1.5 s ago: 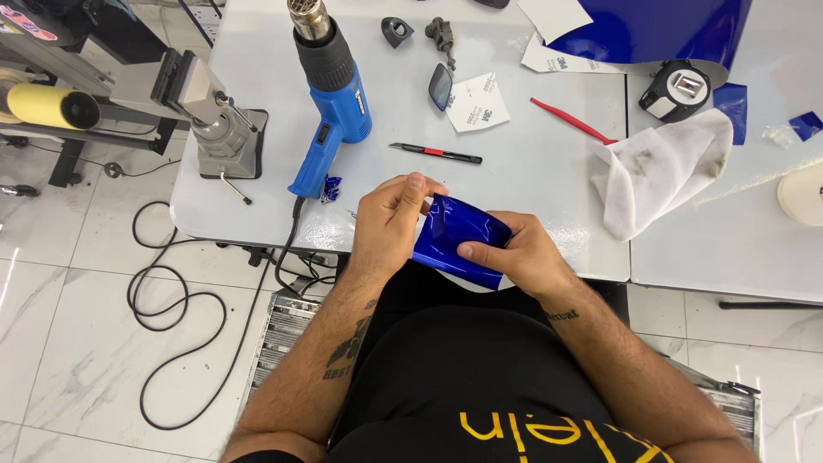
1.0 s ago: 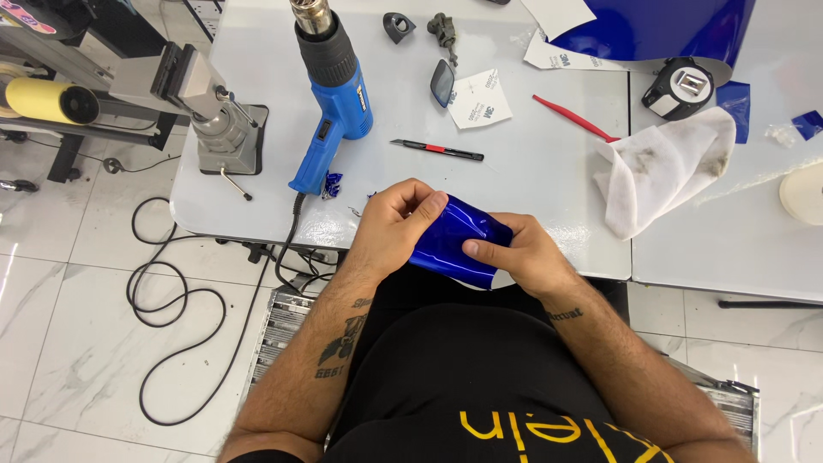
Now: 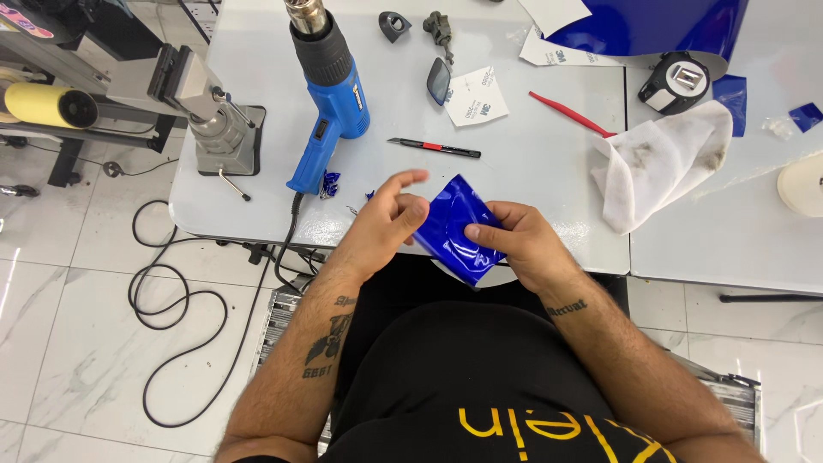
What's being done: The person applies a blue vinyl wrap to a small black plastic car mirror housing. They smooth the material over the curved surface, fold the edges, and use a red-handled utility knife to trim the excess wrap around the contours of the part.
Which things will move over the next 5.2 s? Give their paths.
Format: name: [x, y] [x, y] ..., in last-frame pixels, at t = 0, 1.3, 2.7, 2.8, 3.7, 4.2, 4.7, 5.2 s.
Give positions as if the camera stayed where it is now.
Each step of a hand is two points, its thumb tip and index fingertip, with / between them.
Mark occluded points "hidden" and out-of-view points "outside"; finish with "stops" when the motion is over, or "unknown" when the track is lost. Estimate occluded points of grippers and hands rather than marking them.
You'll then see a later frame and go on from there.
small black plastic part wrapped in blue vinyl: [458, 229] [493, 222] [489, 237] [496, 229] [476, 199] [463, 196] [468, 193] [428, 143]
left hand: [427, 202]/[422, 178] [517, 228]/[494, 217] [462, 247]/[468, 223] [432, 206]/[437, 178] [442, 221]/[437, 208] [441, 170]/[436, 168] [441, 185]/[442, 156] [393, 122]/[389, 114]
right hand: [462, 230]/[462, 226] [522, 208]/[510, 221] [494, 241]/[506, 232] [497, 242]/[512, 225] [478, 200]/[482, 192] [471, 194]/[481, 184] [472, 189]/[487, 189] [433, 146]/[446, 138]

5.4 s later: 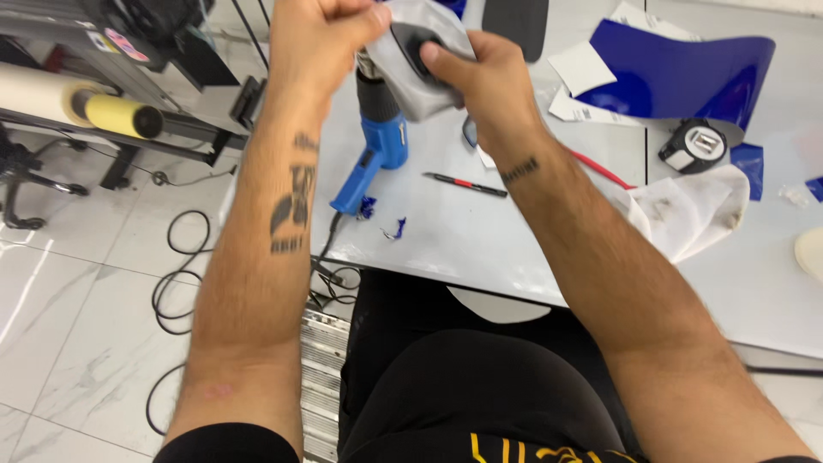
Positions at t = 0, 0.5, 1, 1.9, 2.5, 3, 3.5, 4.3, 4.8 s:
small black plastic part wrapped in blue vinyl: [417, 54] [384, 28] [390, 38] [467, 48] [498, 120] [501, 167] [492, 170] [480, 186] [467, 181]
left hand: [386, 13]/[382, 19] outside [363, 0]/outside [435, 47]/[433, 52] [493, 135]/[504, 137] [486, 167]/[497, 181] [485, 183]/[489, 188] [449, 190]/[464, 127] [473, 176]/[458, 127]
right hand: [423, 49]/[432, 59] [384, 25]/[397, 32] [389, 36]/[397, 45] [444, 62]/[471, 91] [483, 113]/[495, 120] [479, 153]/[496, 145] [483, 152]/[495, 152] [483, 187]/[487, 145] [457, 188]/[462, 176]

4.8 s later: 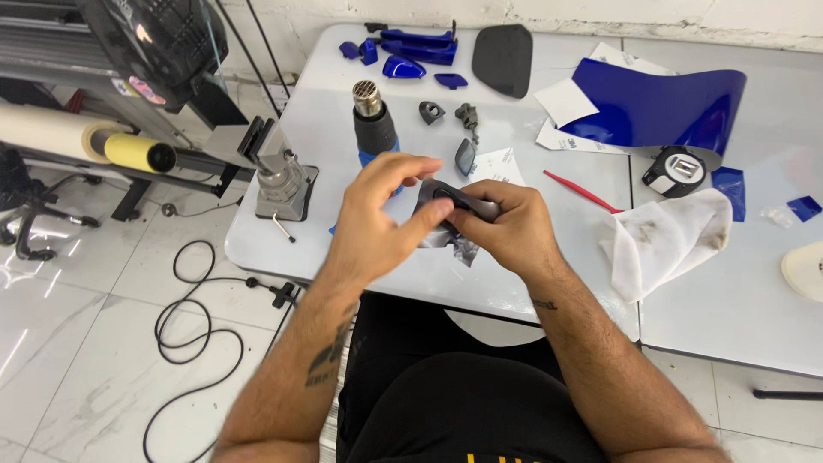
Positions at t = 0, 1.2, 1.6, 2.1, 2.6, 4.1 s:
small black plastic part wrapped in blue vinyl: [454, 210] [383, 81] [378, 76] [407, 96] [532, 171] [513, 219]
left hand: [458, 206]/[443, 163] [361, 50]/[338, 46] [360, 49]/[335, 50] [383, 55]/[356, 14] [515, 170]/[511, 170] [474, 223]/[455, 245]
right hand: [447, 216]/[451, 205] [376, 74]/[410, 84] [374, 73]/[401, 83] [409, 91]/[428, 114] [513, 168]/[514, 180] [500, 218]/[504, 209]

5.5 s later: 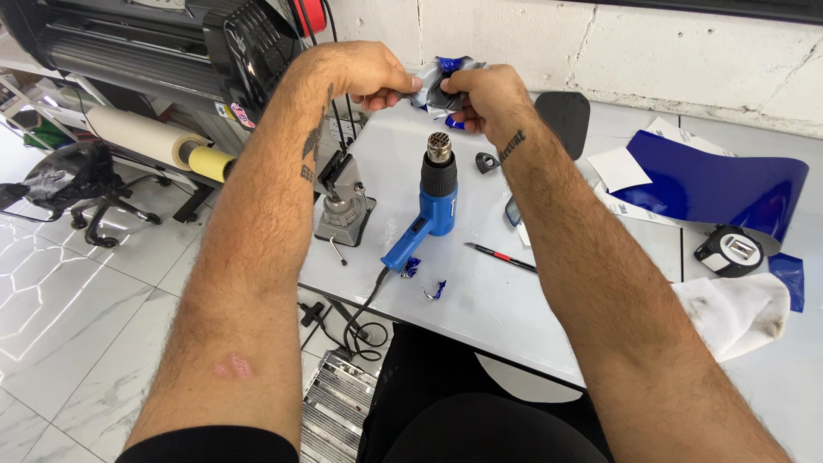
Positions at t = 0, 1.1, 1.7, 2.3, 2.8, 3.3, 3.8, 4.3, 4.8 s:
small black plastic part wrapped in blue vinyl: [445, 87] [581, 222] [561, 273] [541, 291] [549, 298] [542, 299] [515, 293] [520, 270] [505, 262]
left hand: [424, 88]/[392, 103] [579, 258]/[554, 247] [553, 302]/[539, 295] [544, 333]/[516, 312] [513, 297]/[511, 304] [514, 298]/[513, 306] [502, 292]/[523, 262] [493, 264]/[488, 257] [482, 261]/[476, 254]
right hand: [440, 85]/[460, 87] [567, 223]/[575, 232] [552, 265]/[560, 269] [525, 286]/[531, 278] [544, 289]/[551, 300] [531, 294]/[538, 301] [508, 315]/[519, 295] [510, 268]/[514, 252] [519, 275]/[503, 261]

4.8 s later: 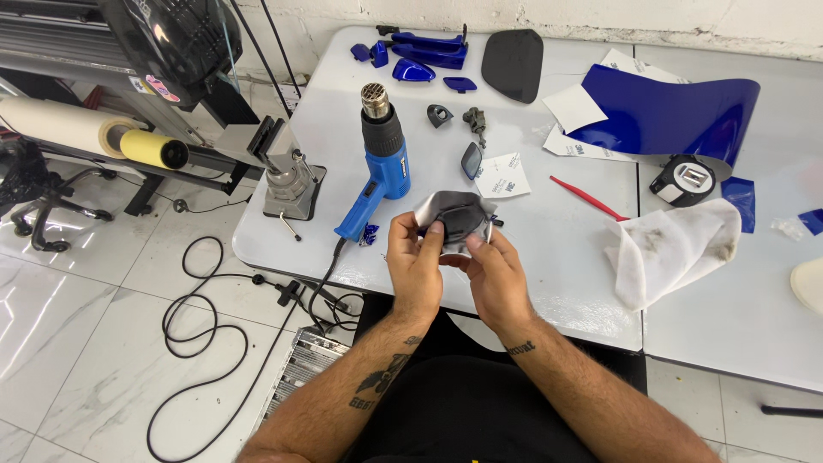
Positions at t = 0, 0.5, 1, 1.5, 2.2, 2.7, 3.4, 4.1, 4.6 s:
small black plastic part wrapped in blue vinyl: [457, 223] [465, 208] [376, 35] [362, 32] [468, 236] [487, 259] [501, 269] [528, 304] [523, 317]
left hand: [433, 224]/[427, 218] [449, 228]/[437, 218] [359, 51]/[349, 82] [328, 51]/[317, 74] [443, 250]/[426, 274] [490, 302]/[469, 307] [511, 358]/[497, 353] [494, 300]/[499, 298] [507, 300]/[510, 291]
right hand: [470, 235]/[454, 222] [465, 209]/[463, 222] [389, 46]/[394, 64] [374, 40]/[394, 50] [462, 242]/[472, 261] [468, 257]/[480, 286] [494, 260]/[481, 273] [502, 304]/[499, 308] [493, 309]/[500, 320]

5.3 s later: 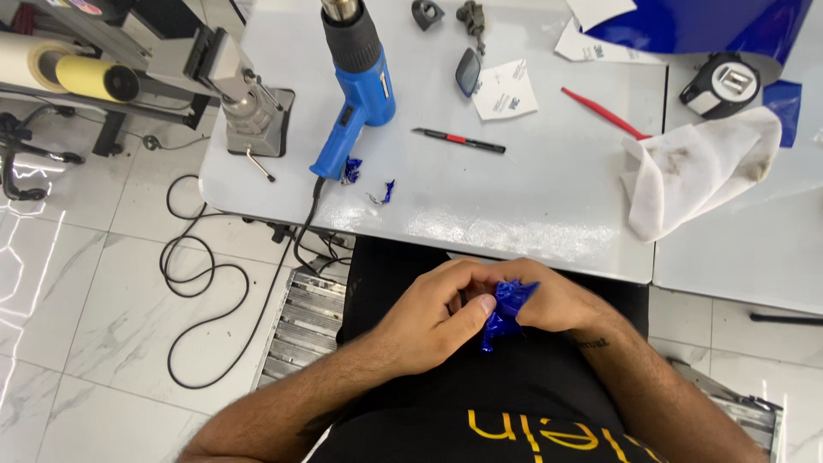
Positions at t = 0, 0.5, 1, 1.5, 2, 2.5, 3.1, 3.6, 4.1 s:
small black plastic part wrapped in blue vinyl: [505, 309] [507, 309] [502, 300] [484, 297] [481, 295] [496, 306] [519, 301] [498, 262] [504, 268]
left hand: [489, 302]/[505, 281] [481, 315]/[490, 306] [502, 337]/[504, 273] [479, 332]/[488, 259] [486, 322]/[493, 257] [464, 308]/[484, 267] [506, 338]/[526, 256] [491, 280]/[490, 227] [503, 306]/[506, 249]
right hand: [474, 325]/[463, 304] [513, 329]/[500, 318] [513, 304]/[509, 308] [493, 318]/[503, 294] [499, 313]/[497, 318] [560, 294]/[559, 303] [553, 269]/[539, 272] [589, 240]/[571, 225] [495, 267]/[507, 263]

